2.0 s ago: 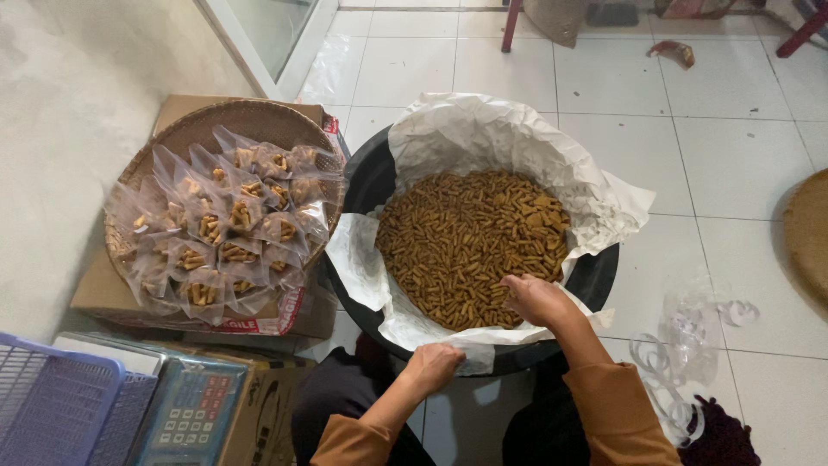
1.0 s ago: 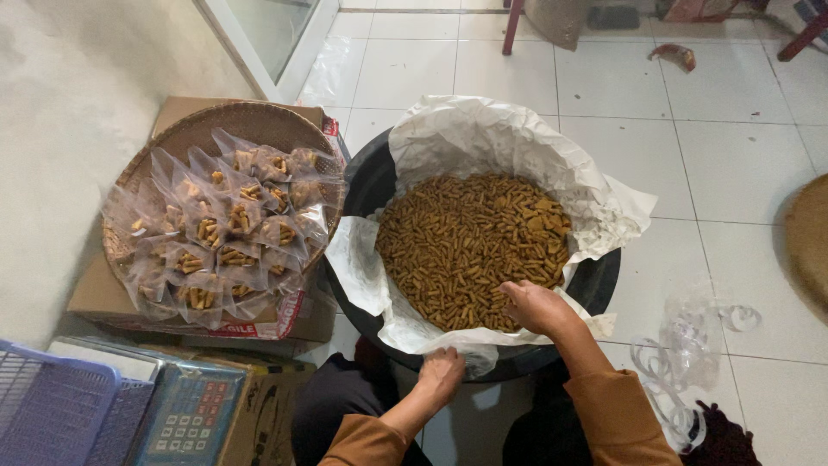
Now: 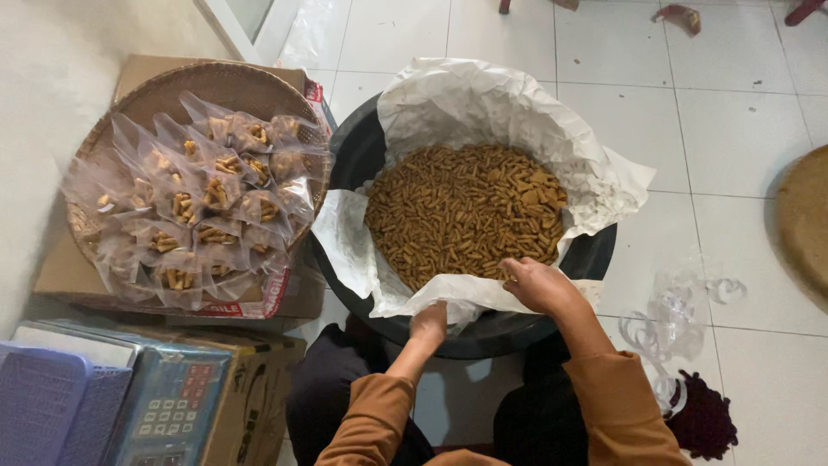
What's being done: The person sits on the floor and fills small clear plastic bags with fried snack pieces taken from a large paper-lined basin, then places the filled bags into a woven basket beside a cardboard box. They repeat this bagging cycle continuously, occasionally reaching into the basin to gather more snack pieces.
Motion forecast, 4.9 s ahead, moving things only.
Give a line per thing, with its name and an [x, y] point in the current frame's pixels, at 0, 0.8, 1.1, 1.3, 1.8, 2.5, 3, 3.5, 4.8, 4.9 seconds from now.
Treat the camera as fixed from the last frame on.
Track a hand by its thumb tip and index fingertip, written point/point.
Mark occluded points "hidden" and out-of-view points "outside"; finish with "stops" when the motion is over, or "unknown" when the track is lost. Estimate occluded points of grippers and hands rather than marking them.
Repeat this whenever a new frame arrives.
small clear plastic bag: hidden hidden hidden hidden [456, 316] [448, 271] [446, 258] [448, 253] [416, 210] [417, 209]
stack of empty clear plastic bags: [463, 315] [468, 316] [474, 319] [473, 317] [471, 332] [456, 339] [456, 339] [456, 339] hidden hidden
left hand: [446, 316]/[447, 300] [460, 319]/[460, 317] [467, 313]/[469, 312] [460, 328]/[456, 323] [466, 330]/[460, 332] [448, 275]/[421, 276] [454, 264]/[433, 259] [439, 248]/[440, 246] [401, 215]/[410, 196] [402, 213]/[411, 195]
right hand: [505, 285]/[503, 264] [505, 286]/[504, 265] [506, 285]/[505, 263] [502, 286]/[503, 263] [501, 288]/[496, 266] [499, 271]/[495, 244] [464, 267]/[461, 252] [444, 289]/[440, 279] [453, 260]/[479, 253] [440, 257]/[459, 246]

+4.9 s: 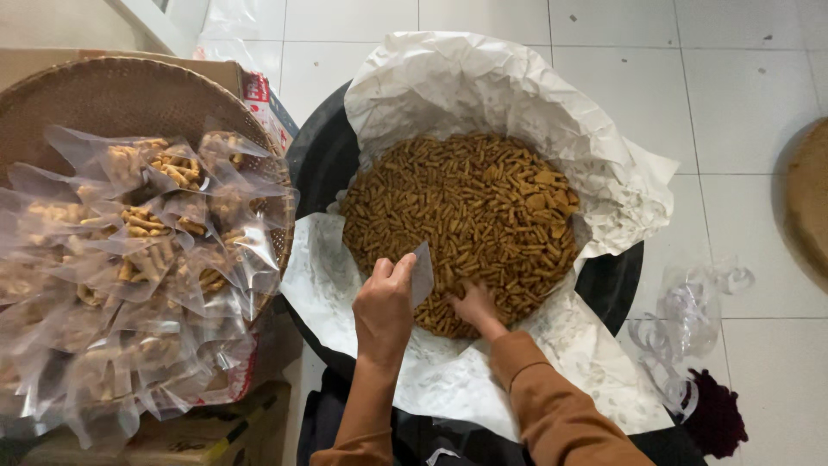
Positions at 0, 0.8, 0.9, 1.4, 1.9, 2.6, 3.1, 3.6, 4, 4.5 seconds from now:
small clear plastic bag: [419, 272] [426, 280] [427, 279] [416, 278] [407, 275] [409, 276] [402, 281] [384, 271] [390, 277] [401, 279]
handful of fried snack sticks: hidden hidden hidden hidden [438, 303] [431, 265] hidden hidden hidden hidden
handful of fried snack sticks: hidden hidden hidden hidden hidden hidden hidden hidden [426, 325] [439, 260]
left hand: [400, 278]/[411, 254] [408, 285]/[417, 263] [409, 284]/[417, 262] [402, 281]/[405, 260] [398, 278]/[396, 260] [395, 269]/[394, 270] [381, 271]/[378, 276] [361, 267]/[356, 247] [368, 274]/[370, 253] [378, 277]/[382, 250]
right hand: [440, 290]/[459, 270] [487, 270]/[514, 275] [460, 283]/[501, 280] [455, 250]/[484, 240] [424, 300]/[412, 289] [419, 273]/[433, 245] [457, 243]/[449, 245] [376, 292]/[383, 269] [424, 335]/[406, 307] [443, 269]/[442, 255]

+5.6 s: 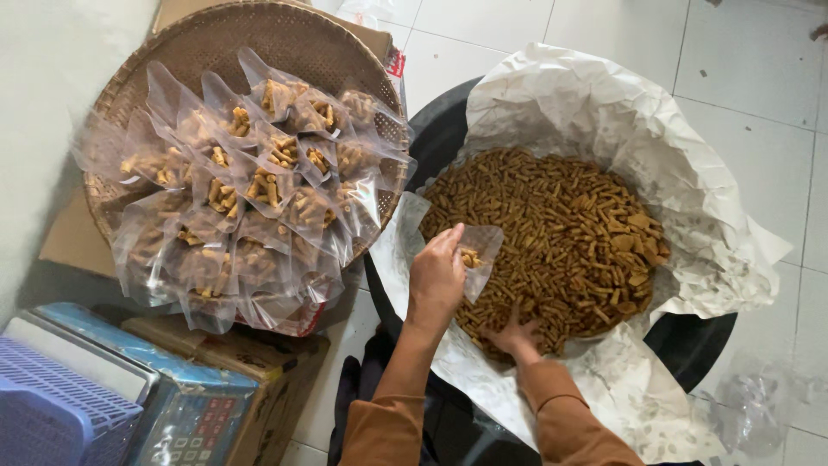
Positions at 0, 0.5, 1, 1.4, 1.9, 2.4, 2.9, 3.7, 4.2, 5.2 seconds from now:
small clear plastic bag: [476, 259] [480, 260] [483, 263] [491, 267] [491, 266] [500, 272] [511, 293] [522, 280] [517, 280] [506, 182]
handful of fried snack sticks: hidden [492, 340] [496, 311] [523, 246] hidden hidden hidden hidden hidden hidden
left hand: [458, 251]/[460, 224] [461, 253]/[463, 225] [465, 255]/[468, 229] [473, 257]/[478, 232] [473, 261]/[479, 234] [481, 275]/[498, 254] [495, 294]/[498, 292] [506, 284]/[513, 257] [500, 286]/[506, 259] [475, 186]/[476, 156]
right hand: [475, 330]/[506, 301] [479, 348]/[478, 314] [489, 315]/[487, 303] [524, 273]/[526, 248] [544, 296]/[543, 281] [585, 361]/[590, 346] [597, 362]/[601, 342] [588, 357]/[592, 335] [580, 359]/[583, 333] [570, 350]/[568, 328]

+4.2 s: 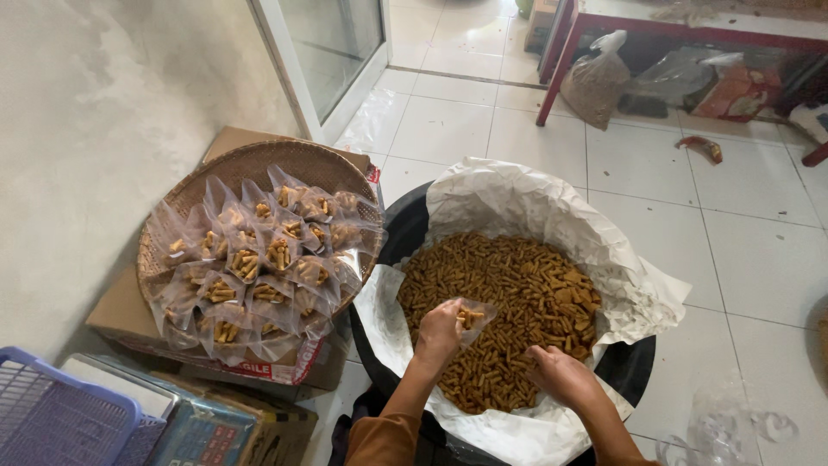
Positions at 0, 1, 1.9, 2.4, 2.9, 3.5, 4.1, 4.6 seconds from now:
small clear plastic bag: [472, 318] [443, 231] [188, 145] [219, 200] [230, 209] stops
left hand: [456, 319]/[458, 298] [419, 230]/[419, 213] [138, 109]/[126, 88] [216, 176]/[205, 178] [465, 420]/[467, 401] [512, 439]/[498, 435] [503, 433]/[493, 434] [517, 439]/[512, 435]
right hand: [528, 375]/[529, 355] [521, 373]/[518, 355] [512, 372]/[512, 356] [508, 377]/[508, 360] [509, 382]/[507, 357] [534, 389]/[531, 367] stops

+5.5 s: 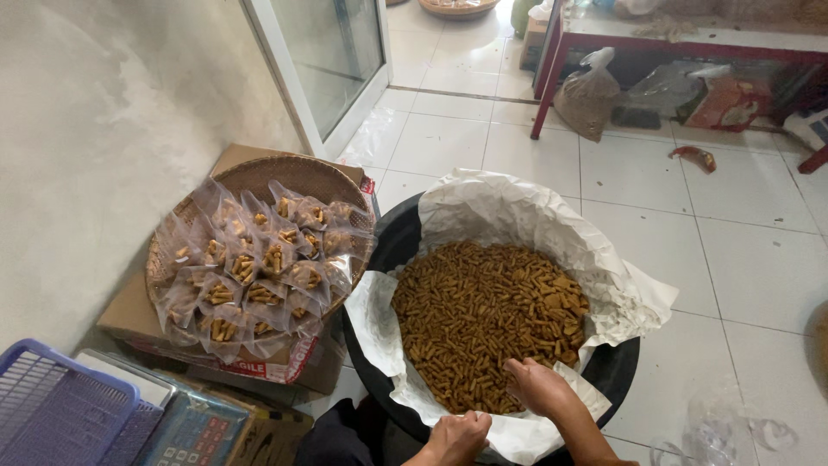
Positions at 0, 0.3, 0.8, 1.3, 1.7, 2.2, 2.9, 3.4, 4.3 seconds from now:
small clear plastic bag: hidden hidden hidden hidden hidden hidden [478, 408] [484, 384] [476, 322]
stack of empty clear plastic bags: hidden hidden hidden [489, 433] [487, 417] [486, 412] [486, 430] [471, 426] [471, 426]
left hand: [486, 446]/[477, 430] outside/[466, 464] [459, 457]/[466, 439] [479, 428]/[476, 426] [475, 421]/[476, 417] [474, 419]/[471, 414] [471, 424]/[474, 422] [474, 388]/[467, 382] [466, 332]/[461, 329]
right hand: [510, 389]/[507, 365] [513, 386]/[511, 363] [511, 388]/[509, 364] [514, 388]/[511, 365] [511, 385]/[512, 363] [513, 386]/[512, 366] [509, 386]/[509, 363] [514, 357]/[513, 340] [494, 355]/[485, 331]

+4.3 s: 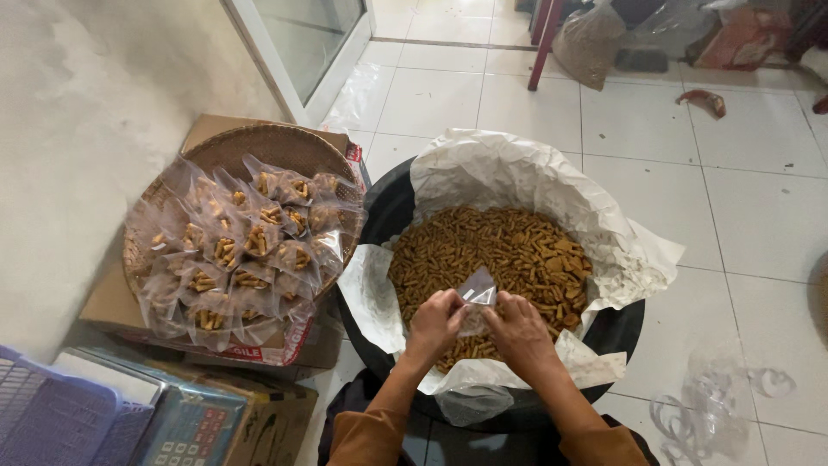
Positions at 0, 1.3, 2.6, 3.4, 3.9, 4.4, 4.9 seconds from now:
small clear plastic bag: [476, 298] [443, 284] [429, 279] [450, 297] [444, 295] [448, 284] [445, 299]
stack of empty clear plastic bags: [474, 404] [475, 429] hidden hidden hidden hidden hidden
handful of fried snack sticks: hidden hidden [457, 349] [461, 289] hidden hidden hidden
handful of fried snack sticks: hidden hidden hidden hidden hidden [442, 351] [460, 367]
left hand: [466, 309]/[460, 306] [431, 287]/[433, 281] [419, 288]/[420, 280] [440, 287]/[438, 288] [434, 283]/[429, 280] [434, 284]/[437, 262] [431, 294]/[434, 271]
right hand: [496, 331]/[486, 307] [459, 441]/[447, 429] [444, 349]/[448, 341] [458, 292]/[462, 279] [490, 259]/[492, 254] [419, 356]/[439, 317] [447, 368]/[449, 362]

